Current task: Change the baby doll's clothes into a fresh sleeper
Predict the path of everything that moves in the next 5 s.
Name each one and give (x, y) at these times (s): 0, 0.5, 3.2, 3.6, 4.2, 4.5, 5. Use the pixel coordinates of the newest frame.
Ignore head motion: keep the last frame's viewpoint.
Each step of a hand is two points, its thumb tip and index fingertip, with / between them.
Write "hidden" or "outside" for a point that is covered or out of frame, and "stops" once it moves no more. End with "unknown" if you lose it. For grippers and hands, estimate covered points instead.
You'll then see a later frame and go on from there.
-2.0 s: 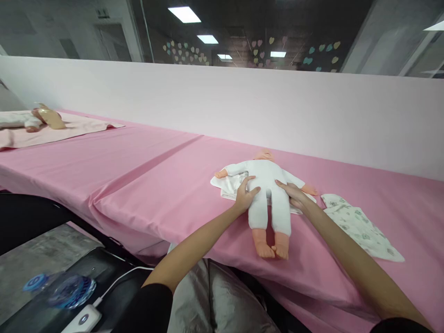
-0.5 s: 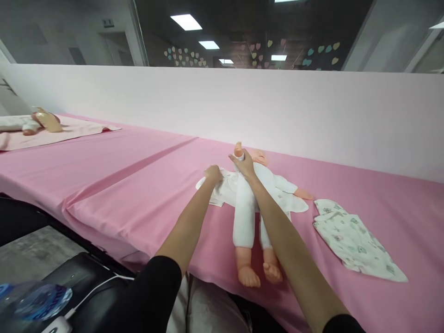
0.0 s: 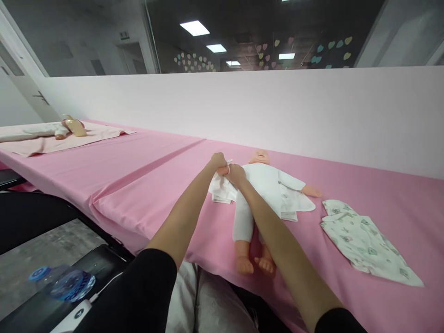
baby doll with white cloth body: (259, 190) (259, 190) (257, 191) (254, 194) (255, 192) (254, 192) (251, 192)
white printed long-sleeved baby shirt: (223, 187) (223, 184) (240, 171) (246, 183) (245, 177) (245, 178) (241, 180)
left hand: (224, 166)/(225, 164) (228, 164)/(229, 162) (250, 154)/(249, 157) (266, 173)/(264, 171) (277, 175)/(277, 167) (276, 176)/(273, 171) (276, 173)/(271, 169)
right hand: (227, 172)/(228, 171) (231, 168)/(232, 167) (260, 176)/(263, 177) (258, 179)/(259, 180) unknown

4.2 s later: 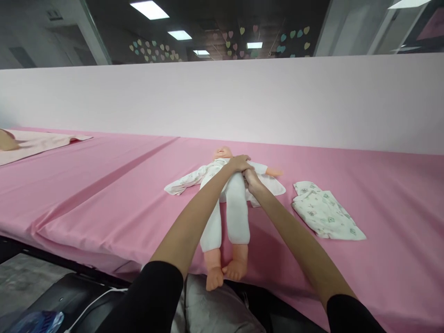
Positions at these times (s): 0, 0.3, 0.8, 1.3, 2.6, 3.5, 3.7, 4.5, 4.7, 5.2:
white printed long-sleeved baby shirt: (219, 174) (220, 174) (217, 177) (220, 176) (219, 178) (219, 178) (220, 179) (215, 184) (223, 182) (223, 182)
left hand: (250, 167)/(250, 159) (250, 168)/(247, 163) (249, 165)/(245, 162) (247, 168)/(255, 162) (246, 173)/(252, 168) (251, 176)/(260, 171) (250, 177)/(252, 174) (234, 157)/(231, 147) (216, 161)/(218, 152) (215, 163)/(214, 167)

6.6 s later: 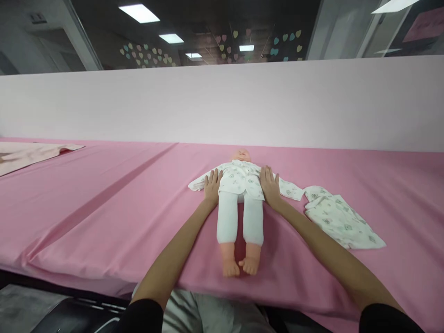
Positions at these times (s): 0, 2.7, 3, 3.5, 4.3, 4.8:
left hand: (223, 183)/(221, 172) (259, 198)/(257, 187) (244, 190)/(245, 177) (224, 179)/(227, 181) (223, 184)/(227, 180) (236, 187)/(228, 176)
right hand: (263, 181)/(261, 170) (259, 207)/(258, 194) (264, 200)/(258, 193) (248, 188)/(248, 182) (270, 177)/(278, 169) (261, 189)/(260, 190)

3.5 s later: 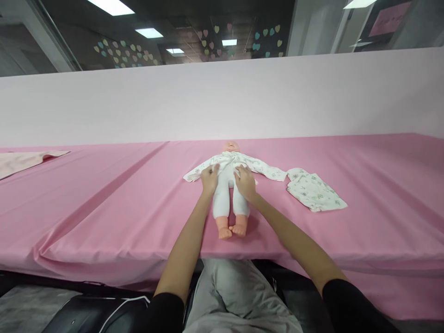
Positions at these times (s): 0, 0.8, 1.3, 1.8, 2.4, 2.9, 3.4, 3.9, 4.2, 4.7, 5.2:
white printed long-sleeved baby shirt: (230, 164) (233, 168) (234, 167) (234, 167) (236, 165) (231, 164) (204, 170) stops
white printed baby pants: (314, 191) (314, 191) (314, 191) (314, 191) (314, 191) (314, 191) (314, 192) (275, 161) (269, 157) (276, 162) (418, 181)
left hand: (216, 167)/(218, 169) (215, 173)/(219, 169) (226, 174)/(219, 165) unknown
right hand: (237, 174)/(237, 169) (256, 163)/(262, 156) (248, 173)/(249, 175) (244, 179)/(247, 172) (254, 158)/(254, 157) (250, 157)/(247, 154) (298, 184)/(305, 180) (283, 160)/(280, 151) (286, 149)/(274, 139) (331, 131)/(319, 129) outside

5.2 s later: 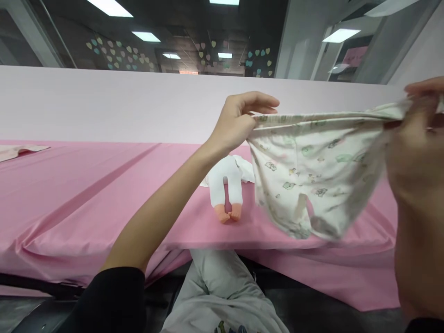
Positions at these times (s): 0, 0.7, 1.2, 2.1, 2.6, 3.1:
white printed baby pants: (316, 169) (242, 202) (230, 191) (237, 193) (235, 189) (234, 190)
left hand: (256, 122)/(279, 110) (241, 155)/(254, 153) (240, 156)/(242, 162) (232, 162)/(235, 164) (228, 152)/(233, 155) (229, 162)/(234, 162)
right hand: (416, 105)/(392, 82) (247, 154)/(244, 154) (236, 161)/(240, 164) (238, 165)/(234, 164) (233, 172)/(228, 168) (234, 176)/(230, 170)

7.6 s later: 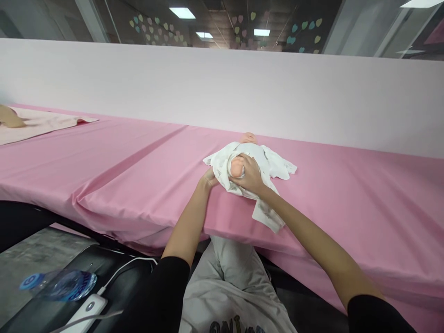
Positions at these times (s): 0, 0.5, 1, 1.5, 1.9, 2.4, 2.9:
white printed baby pants: (246, 187) (252, 191) (251, 194) (260, 197) stops
left hand: (226, 159)/(233, 161) (231, 165)/(236, 161) (230, 159)/(227, 161) (266, 169)/(262, 171) (266, 172)/(255, 175) (253, 176)/(255, 162) (255, 177)/(260, 156)
right hand: (229, 177)/(233, 160) (247, 186)/(238, 168) (252, 181)/(250, 178) (259, 172)/(260, 173) (263, 173)/(266, 176) (256, 180)/(253, 173) (264, 174)/(255, 172)

